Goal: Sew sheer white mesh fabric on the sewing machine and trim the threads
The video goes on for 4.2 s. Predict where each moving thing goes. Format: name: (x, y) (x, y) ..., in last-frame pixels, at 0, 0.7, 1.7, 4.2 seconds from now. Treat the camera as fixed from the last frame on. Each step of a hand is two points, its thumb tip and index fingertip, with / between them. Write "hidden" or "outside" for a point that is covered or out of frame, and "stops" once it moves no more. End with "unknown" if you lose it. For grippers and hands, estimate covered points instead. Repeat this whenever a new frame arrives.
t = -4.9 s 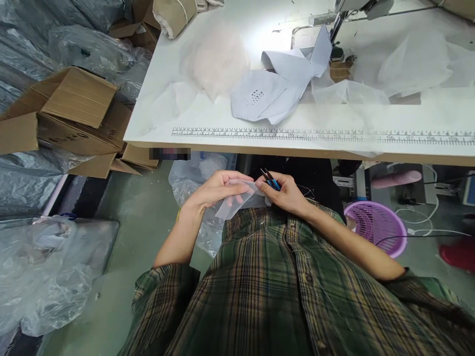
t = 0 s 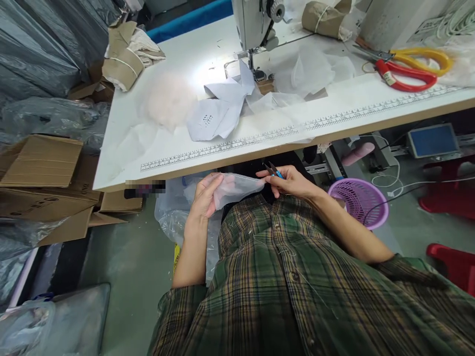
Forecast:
blue thread snips: (274, 172) (256, 176) (235, 187) (285, 161)
small sheer white mesh piece: (237, 187) (236, 195) (226, 200) hidden
left hand: (225, 177)/(223, 177) (224, 193)/(225, 195) (207, 198)/(220, 193) (221, 148)/(214, 127)
right hand: (261, 181)/(255, 181) (243, 185)/(251, 185) (224, 181)/(231, 190) (269, 169)/(257, 161)

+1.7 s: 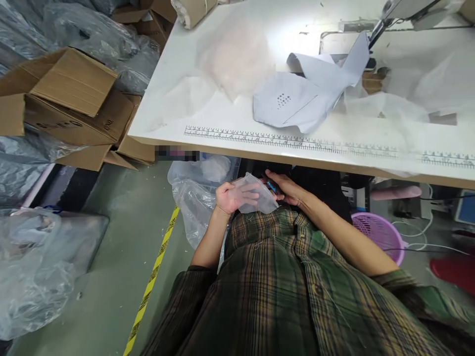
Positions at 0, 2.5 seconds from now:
blue thread snips: (271, 185) (388, 193)
left hand: (235, 183)/(248, 183) (308, 144)/(322, 114)
right hand: (263, 173)/(263, 185) (355, 192)/(351, 179)

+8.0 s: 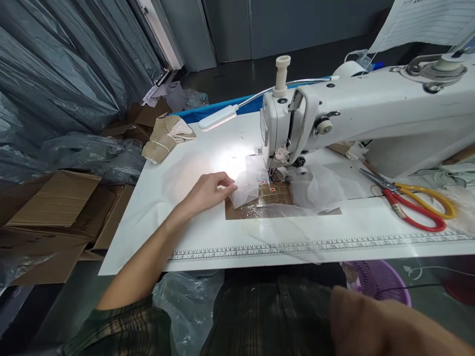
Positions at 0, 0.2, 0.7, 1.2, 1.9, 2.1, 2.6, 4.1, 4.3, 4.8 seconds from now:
blue thread snips: hidden (335, 281) (320, 267) (328, 267) (302, 244) (255, 190) (243, 163) (224, 197) (224, 197) (226, 193)
sheer white mesh piece: (246, 186) (234, 186) (211, 191) (233, 190) (222, 179) (226, 173) (225, 170) (233, 173) stops
left hand: (238, 187)/(233, 191) (225, 183)/(219, 182) (202, 188)/(199, 185) (229, 192)/(223, 193) (217, 171)/(216, 153) (219, 166)/(218, 149) (225, 162)/(227, 162) (242, 155)/(241, 152) (243, 156)/(244, 153) (238, 165)/(242, 145)

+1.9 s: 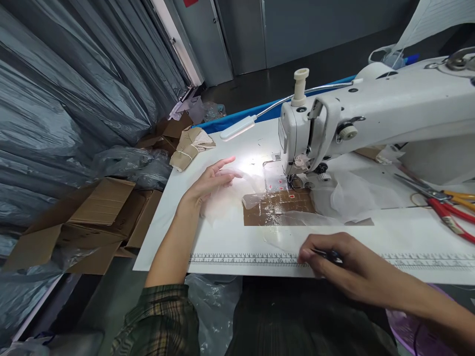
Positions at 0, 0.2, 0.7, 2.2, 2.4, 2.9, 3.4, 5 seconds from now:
blue thread snips: (328, 255) (275, 196) (262, 169) (244, 202) (243, 202) (246, 199) (245, 199) (410, 243)
sheer white mesh piece: (241, 185) (245, 179) (244, 176) (252, 179) (253, 180) (252, 178) (252, 178) hidden
left hand: (237, 178)/(236, 160) (239, 172)/(237, 156) (244, 169)/(246, 168) (261, 161)/(260, 159) (262, 162)/(263, 159) (257, 171)/(261, 152) (259, 167)/(260, 156) unknown
right hand: (299, 252)/(306, 268) (264, 200)/(262, 205) (250, 169)/(255, 177) (239, 206)/(233, 202) (240, 206)/(233, 203) (241, 204)/(236, 201) (240, 205)/(235, 203) (382, 239)/(362, 230)

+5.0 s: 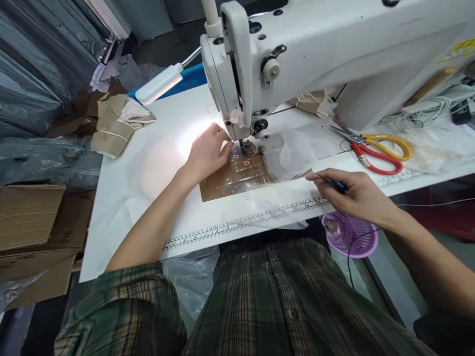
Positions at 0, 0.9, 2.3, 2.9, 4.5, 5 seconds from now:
blue thread snips: (334, 184) (266, 189) (251, 169) (252, 214) hidden hidden
sheer white mesh piece: hidden (236, 174) (233, 178) (227, 245) hidden hidden
right hand: (316, 186)/(303, 183) (264, 193)/(252, 188) (247, 173)/(242, 168) (232, 243)/(232, 233) unknown

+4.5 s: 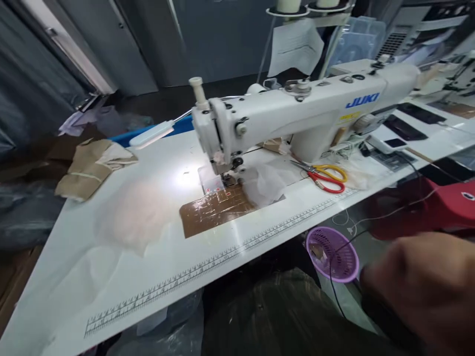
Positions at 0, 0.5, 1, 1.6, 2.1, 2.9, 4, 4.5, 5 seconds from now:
blue thread snips: hidden hidden (322, 169) (283, 162) stops
large seamed sheer white mesh piece: (263, 183) (267, 185) (256, 209) (237, 218) (222, 209) stops

